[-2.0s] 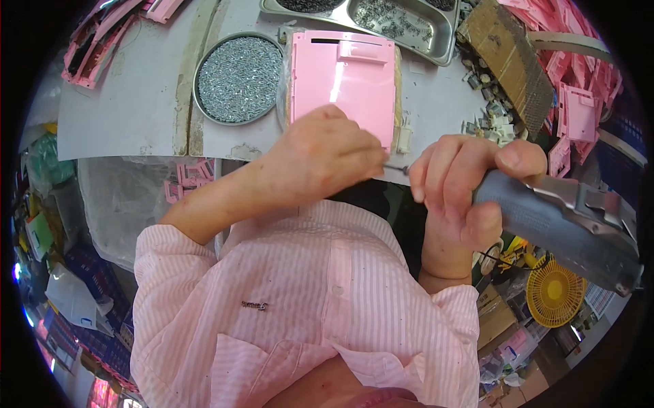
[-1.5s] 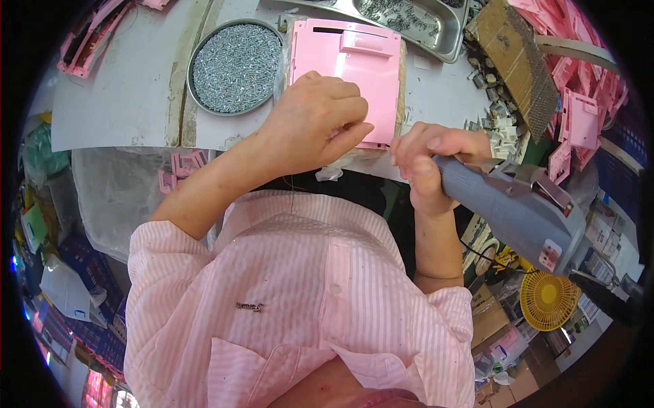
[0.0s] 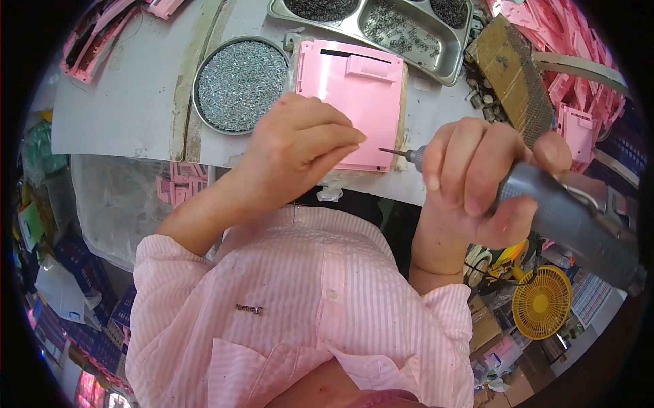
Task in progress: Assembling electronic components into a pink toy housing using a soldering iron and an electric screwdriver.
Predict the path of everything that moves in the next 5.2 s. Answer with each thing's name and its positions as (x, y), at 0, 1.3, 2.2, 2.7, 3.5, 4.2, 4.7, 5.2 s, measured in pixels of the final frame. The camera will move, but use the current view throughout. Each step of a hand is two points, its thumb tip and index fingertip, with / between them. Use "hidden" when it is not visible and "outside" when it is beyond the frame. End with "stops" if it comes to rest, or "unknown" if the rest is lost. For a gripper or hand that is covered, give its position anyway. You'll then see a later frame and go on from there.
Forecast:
gray electric screwdriver: (552, 209) (541, 51) outside outside (379, 26) (332, 125) (354, 210) (574, 303)
pink toy housing with back cover: (350, 104) (350, 104) (350, 104) (350, 104) (350, 104) (350, 104) (350, 104) (355, 118)
left hand: (350, 147)/(351, 142) (350, 116)/(348, 109) (250, 77)/(245, 73) (305, 103)/(292, 91) (256, 76)/(247, 75) (295, 137)/(296, 119) (248, 103)/(253, 67) (343, 92)/(342, 65)
right hand: (532, 226)/(559, 130) (453, 19)/outside outside (351, 24)/outside (276, 61)/(297, 38) (299, 140)/(321, 47) (279, 183)/(299, 147) (581, 330)/(608, 306)

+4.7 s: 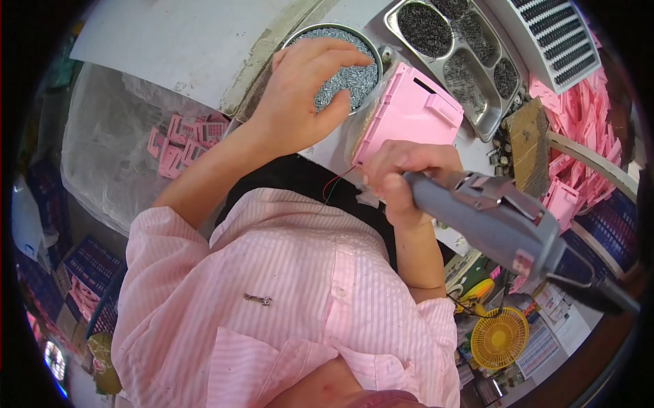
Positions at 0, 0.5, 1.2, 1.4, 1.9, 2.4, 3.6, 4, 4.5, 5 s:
gray electric screwdriver: (480, 219) (561, 304) (588, 238) (589, 210) (594, 202) stops
pink toy housing with back cover: (411, 122) (430, 145) hidden hidden hidden hidden hidden hidden hidden hidden
open pink toy housing with circuit board: hidden hidden hidden hidden hidden (401, 94) (394, 108) (394, 107) (387, 83) (389, 87)
left hand: (339, 90)/(366, 63) (433, 123)/(442, 103) (165, 20)/(142, 8) unknown
right hand: (381, 178)/(404, 155) (561, 327)/(580, 310) (554, 219)/(566, 167) (546, 189)/(563, 144) (536, 216)/(575, 224) (463, 124)/(444, 116) (456, 126)/(431, 127) (445, 137)/(425, 136) (385, 160)/(392, 140) (399, 140)/(399, 131)

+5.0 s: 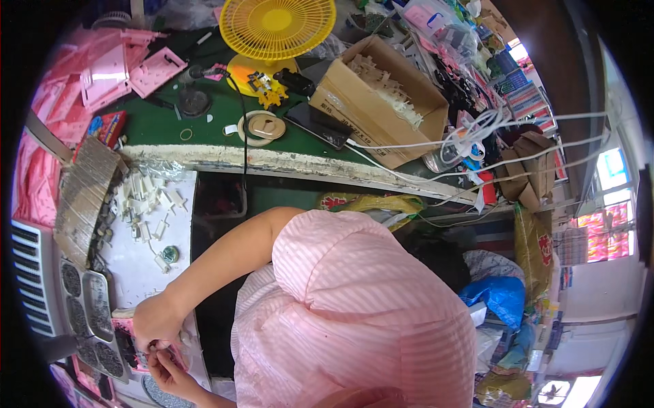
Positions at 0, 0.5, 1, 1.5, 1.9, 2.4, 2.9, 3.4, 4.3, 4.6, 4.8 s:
left hand: (156, 352)/(155, 347) (154, 352)/(147, 346) (178, 355)/(174, 354) (183, 355)/(177, 353) (186, 344)/(174, 339) (185, 341)/(173, 335) (190, 339)/(175, 331) (186, 361)/(185, 366) (194, 362)/(190, 363) (196, 363)/(190, 364) (199, 365)/(192, 366)
right hand: (158, 350)/(156, 347) (148, 337)/(146, 329) (165, 330)/(158, 323) (172, 314)/(168, 309) (168, 310)/(161, 310) (169, 311)/(165, 314) (213, 346)/(194, 356) (190, 335)/(169, 340) (101, 337)/(97, 331) (43, 215)/(43, 207) (39, 239)/(35, 234)

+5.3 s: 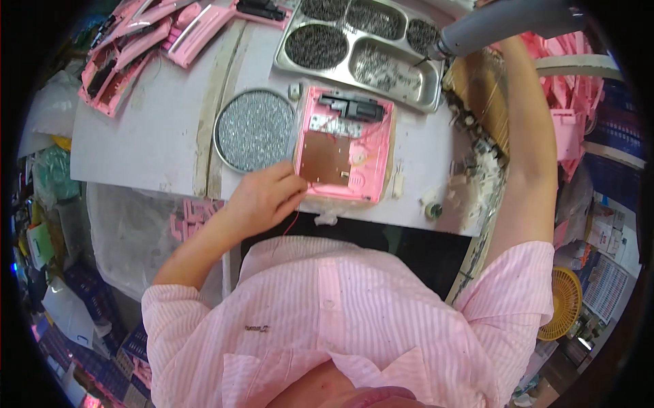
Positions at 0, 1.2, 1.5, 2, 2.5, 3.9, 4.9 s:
white plastic latch piece: (399, 185) (399, 185) (418, 172) (468, 194) (417, 199) (382, 168) (377, 166)
left hand: (300, 199)/(300, 191) (300, 205)/(305, 199) (334, 141)/(334, 132) (419, 58)/(409, 57) (356, 176)/(367, 179) (347, 188)/(351, 181) (347, 189)/(353, 180)
right hand: outside (415, 192)/(406, 179) (417, 177)/(418, 170) (450, 197)/(453, 183) (409, 208)/(417, 190) (391, 176)/(390, 160) (464, 127)/(470, 119)

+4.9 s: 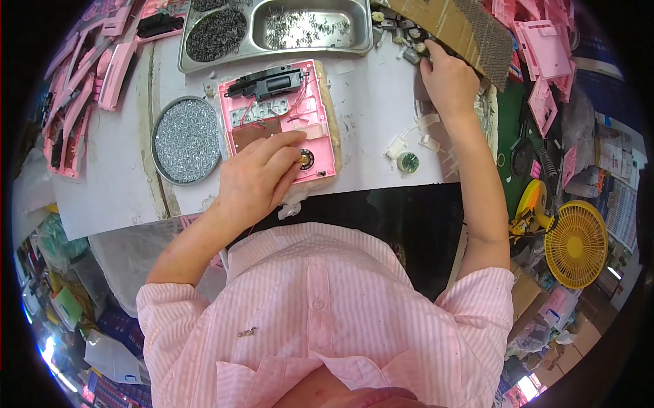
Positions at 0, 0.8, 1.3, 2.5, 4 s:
small silver motor: (422, 49) (425, 172) (473, 177) (363, 171) (329, 186)
left hand: (293, 166)/(294, 154) (433, 141)/(415, 131) (472, 58)/(469, 52) (327, 191)/(324, 161) (314, 189)/(309, 175)
right hand: (423, 58)/(429, 48) (431, 189)/(427, 146) (470, 194)/(473, 159) (359, 189)/(358, 144) (334, 192)/(332, 181)

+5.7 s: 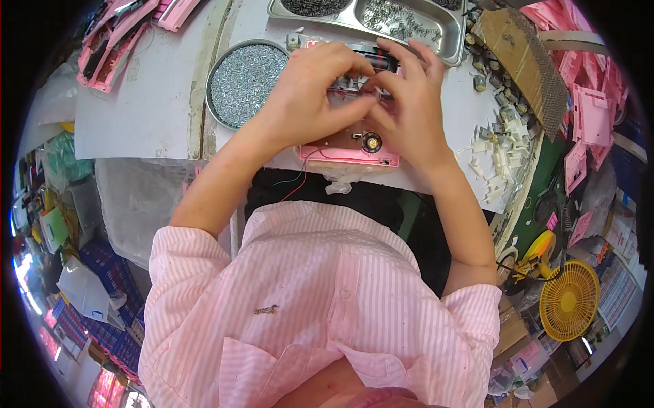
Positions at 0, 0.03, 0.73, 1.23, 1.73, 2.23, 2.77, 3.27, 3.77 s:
black soldering iron: hidden hidden hidden hidden (561, 228) (533, 213) (434, 94) (474, 168) (447, 168)
left hand: (365, 93)/(366, 78) (363, 96)/(364, 79) (330, 80)/(330, 51) (379, 96)/(380, 97) (383, 100)/(382, 98) (382, 95)/(382, 91) (381, 99)/(381, 99) (382, 99)/(382, 87) (382, 96)/(379, 91)
right hand: (370, 94)/(371, 83) (372, 96)/(373, 85) (395, 106)/(396, 101) (443, 134)/(451, 119) (564, 237)/(563, 238) (527, 216)/(541, 199) (395, 98)/(418, 56) (460, 153)/(477, 141) (432, 158)/(444, 144)

